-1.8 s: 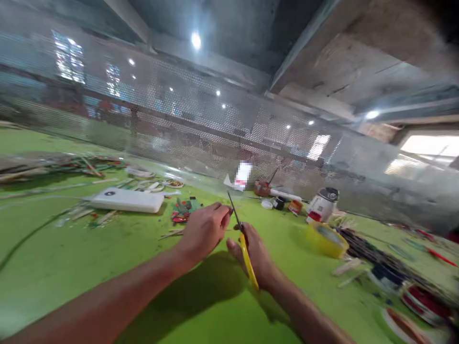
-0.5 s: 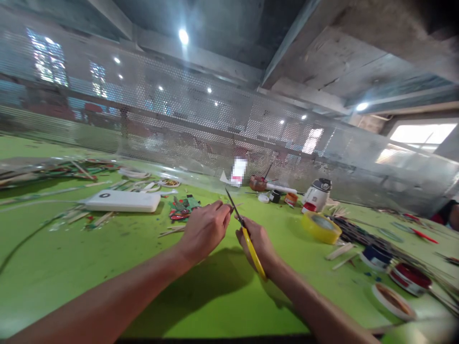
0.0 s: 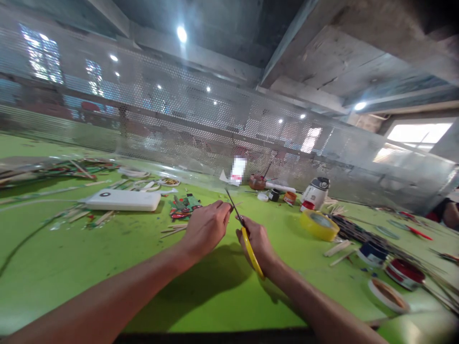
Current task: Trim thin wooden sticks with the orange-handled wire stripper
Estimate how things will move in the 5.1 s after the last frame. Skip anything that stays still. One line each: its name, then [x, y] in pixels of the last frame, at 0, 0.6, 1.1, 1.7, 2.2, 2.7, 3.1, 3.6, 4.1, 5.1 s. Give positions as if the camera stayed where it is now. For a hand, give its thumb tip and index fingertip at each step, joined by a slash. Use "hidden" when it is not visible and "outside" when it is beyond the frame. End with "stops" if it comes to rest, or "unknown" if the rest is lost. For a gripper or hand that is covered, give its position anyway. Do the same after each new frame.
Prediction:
thin wooden stick: [235, 204] [234, 205] [233, 206] [233, 204] [234, 206] [232, 208] [212, 230] [201, 235] [202, 241] [226, 210]
left hand: [225, 213]/[227, 215] [226, 210]/[228, 214] [229, 211]/[229, 217] [229, 210]/[230, 215] [235, 210]/[237, 218] [235, 210]/[239, 217] [236, 209]/[239, 218] [235, 211]/[236, 217] [233, 213]/[237, 218] [234, 212]/[239, 213]
right hand: [240, 232]/[234, 229] [241, 228]/[235, 226] [243, 229]/[238, 231] [242, 228]/[236, 223] [247, 227]/[236, 213] [243, 234]/[232, 214] [242, 234]/[229, 213] [242, 235]/[230, 215] [249, 225]/[237, 208] [241, 229]/[233, 215]

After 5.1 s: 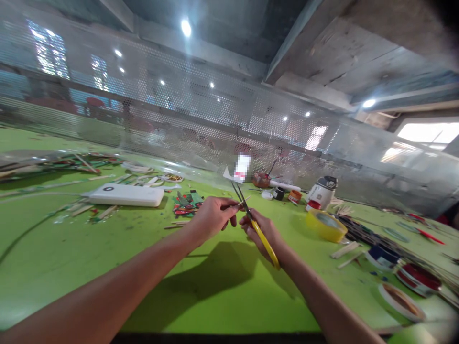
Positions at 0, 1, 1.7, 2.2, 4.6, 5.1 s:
scissors with yellow and red handles: [254, 223] [254, 224] [255, 222] [263, 216] stops
white power bank with cable: [128, 195] [128, 195] [128, 195] [128, 195] [139, 199] [130, 193]
thin wooden stick: [231, 207] [231, 208] [196, 238] stops
left hand: [240, 210]/[245, 210] [239, 209]/[245, 214] [239, 210]/[240, 216] [237, 207]/[240, 201] [137, 192]/[141, 186] [131, 287]/[149, 276]
right hand: [246, 227]/[238, 212] [249, 230]/[239, 211] [247, 221]/[243, 215] [255, 217]/[262, 214] [260, 217]/[264, 215] [261, 217]/[266, 215]

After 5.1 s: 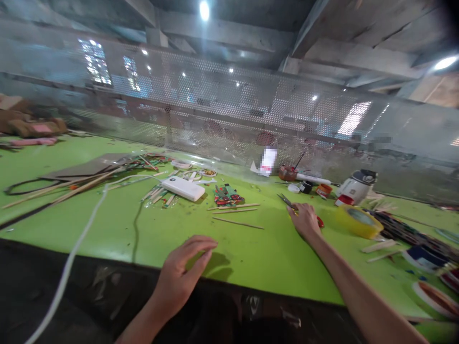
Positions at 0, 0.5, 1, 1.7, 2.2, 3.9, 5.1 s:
thin wooden stick: [238, 223] [238, 223] [238, 223] [238, 215] [260, 211] hidden [261, 206]
left hand: [208, 250]/[216, 245] [286, 206]/[285, 207] [244, 189]/[242, 188] [244, 192]/[242, 191] [248, 214]/[249, 218] unknown
right hand: [289, 209]/[293, 207] [287, 210]/[290, 205] [264, 213]/[265, 208] [257, 222]/[252, 224] [258, 218]/[259, 217] [270, 212]/[271, 203] [264, 218]/[266, 212]

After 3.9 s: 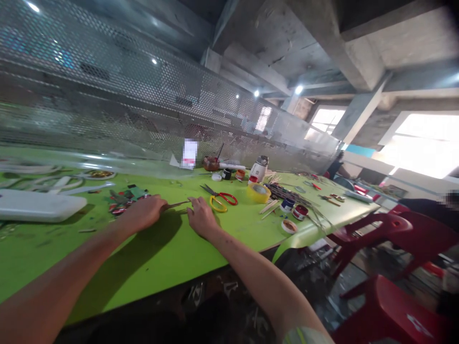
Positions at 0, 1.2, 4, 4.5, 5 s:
orange-handled wire stripper: [329, 200] [329, 200] hidden [304, 172] [204, 218]
thin wooden stick: hidden [172, 207] hidden [146, 216] [146, 216]
right hand: [187, 209]/[188, 200] [182, 217]/[185, 210] unknown

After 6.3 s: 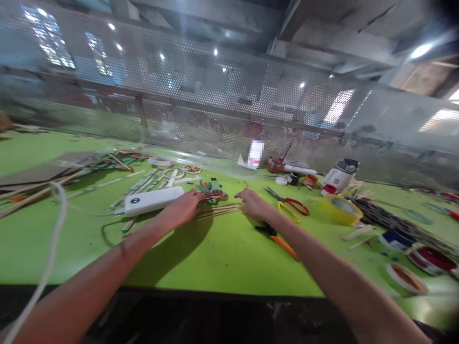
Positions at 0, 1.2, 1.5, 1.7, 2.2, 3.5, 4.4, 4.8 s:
orange-handled wire stripper: [274, 237] [274, 237] [274, 237] [274, 237] [276, 226] [265, 207] [266, 206] [259, 206]
thin wooden stick: [217, 213] [217, 213] [217, 213] [217, 213] hidden [220, 214] [248, 213] [231, 210]
thin wooden stick: [219, 207] [214, 201] [231, 200] [231, 200] [231, 200] [223, 197] [215, 199] [215, 199]
thin wooden stick: [217, 210] [214, 198] [196, 209] stops
left hand: [200, 208]/[204, 199] [192, 198]/[194, 198] [208, 196]/[209, 197] [218, 203]/[219, 202] unknown
right hand: [239, 206]/[238, 200] [230, 198]/[232, 195] [268, 214]/[267, 208] [284, 244]/[281, 222] [289, 238]/[280, 219] [258, 206]/[263, 199] [250, 214]/[252, 223] [256, 203]/[260, 213]

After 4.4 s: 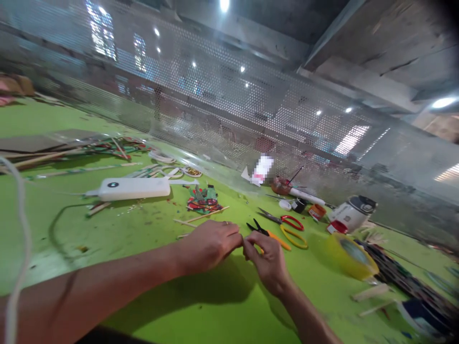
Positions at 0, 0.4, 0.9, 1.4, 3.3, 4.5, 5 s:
thin wooden stick: [242, 239] [222, 229] [227, 229] [227, 228] [226, 226] [218, 224] [220, 223]
left hand: [238, 244]/[236, 247] [227, 255]/[226, 260] [230, 243]/[223, 249] [231, 244]/[224, 249] [228, 233]/[224, 239] [230, 238]/[226, 239] [230, 236]/[226, 237]
right hand: [245, 243]/[245, 254] [254, 228]/[257, 241] [261, 236]/[264, 228] [259, 238]/[261, 232] [257, 235]/[260, 226] [329, 232]/[333, 227] [349, 243]/[353, 242]

